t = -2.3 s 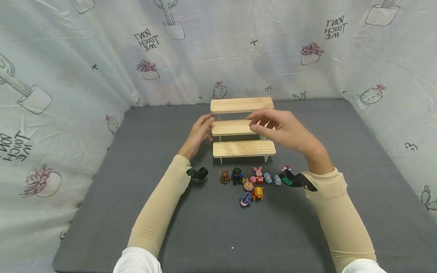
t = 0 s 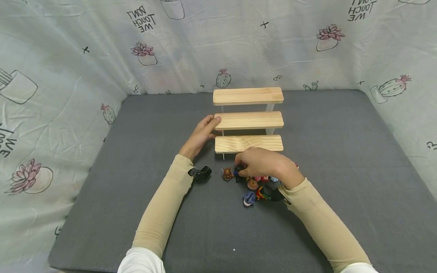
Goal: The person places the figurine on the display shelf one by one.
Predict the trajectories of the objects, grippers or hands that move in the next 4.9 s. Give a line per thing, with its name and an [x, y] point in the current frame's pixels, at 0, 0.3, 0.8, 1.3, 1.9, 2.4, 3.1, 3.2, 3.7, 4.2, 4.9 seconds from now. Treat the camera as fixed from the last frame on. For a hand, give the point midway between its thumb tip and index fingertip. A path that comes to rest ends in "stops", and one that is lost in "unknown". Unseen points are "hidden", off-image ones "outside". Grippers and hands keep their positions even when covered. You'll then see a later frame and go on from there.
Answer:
black-haired figurine in dark suit with blue sleeves: [240, 174] [240, 172] [247, 158] [267, 141] [273, 137] stops
right hand: [235, 173] [235, 172] [245, 158] [267, 140] [272, 135] stops

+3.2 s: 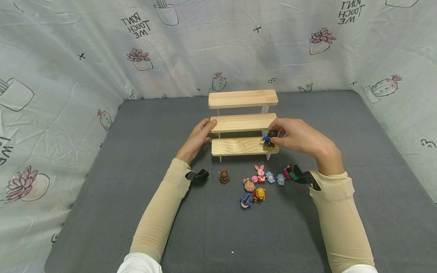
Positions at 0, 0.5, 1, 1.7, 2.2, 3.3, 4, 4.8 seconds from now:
right hand: [268, 136] [268, 136] [268, 135] [267, 135] [268, 134] [244, 136] [219, 161] [217, 176]

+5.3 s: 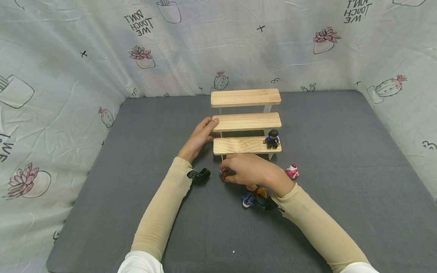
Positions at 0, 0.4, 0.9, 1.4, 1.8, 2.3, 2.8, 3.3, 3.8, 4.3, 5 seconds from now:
brown mouse figurine: [225, 174] [226, 174] [225, 174] [226, 173] [229, 170] [236, 161] [243, 148] [247, 142] [252, 137] stops
right hand: [221, 177] [221, 178] [220, 178] [222, 177] [224, 173] [230, 164] [240, 151] [244, 143] [249, 136] stops

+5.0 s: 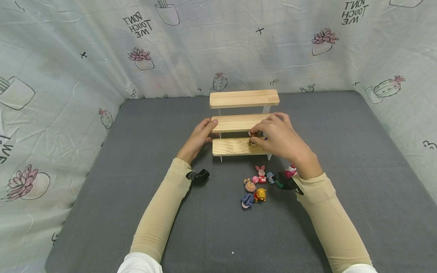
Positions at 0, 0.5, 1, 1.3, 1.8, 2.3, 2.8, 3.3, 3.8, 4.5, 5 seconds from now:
right hand: [249, 139] [248, 141] [248, 141] [249, 141] [249, 142] [249, 143] [249, 139] [247, 134] [241, 141] [235, 153] [236, 155]

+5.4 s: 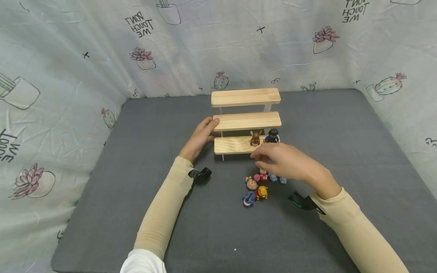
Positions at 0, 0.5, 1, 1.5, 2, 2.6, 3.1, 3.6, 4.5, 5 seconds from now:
tiny round pink figurine: [257, 177] [257, 177] [257, 178] [257, 177] [256, 173] [253, 158] [248, 147] [245, 136] [241, 139] [241, 140]
right hand: [252, 163] [253, 175] [252, 180] [253, 180] [252, 175] [250, 162] [244, 149] [242, 138] [237, 141] [237, 142]

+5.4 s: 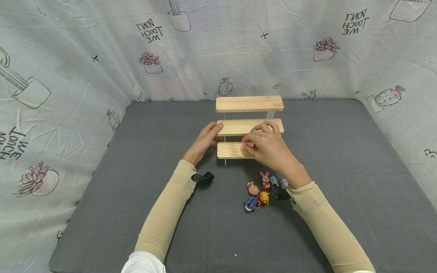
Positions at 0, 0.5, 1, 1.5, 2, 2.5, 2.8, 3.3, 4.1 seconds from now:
right hand: [242, 147] [242, 147] [242, 147] [243, 146] [242, 146] [244, 144] [250, 140] [262, 137] [270, 153]

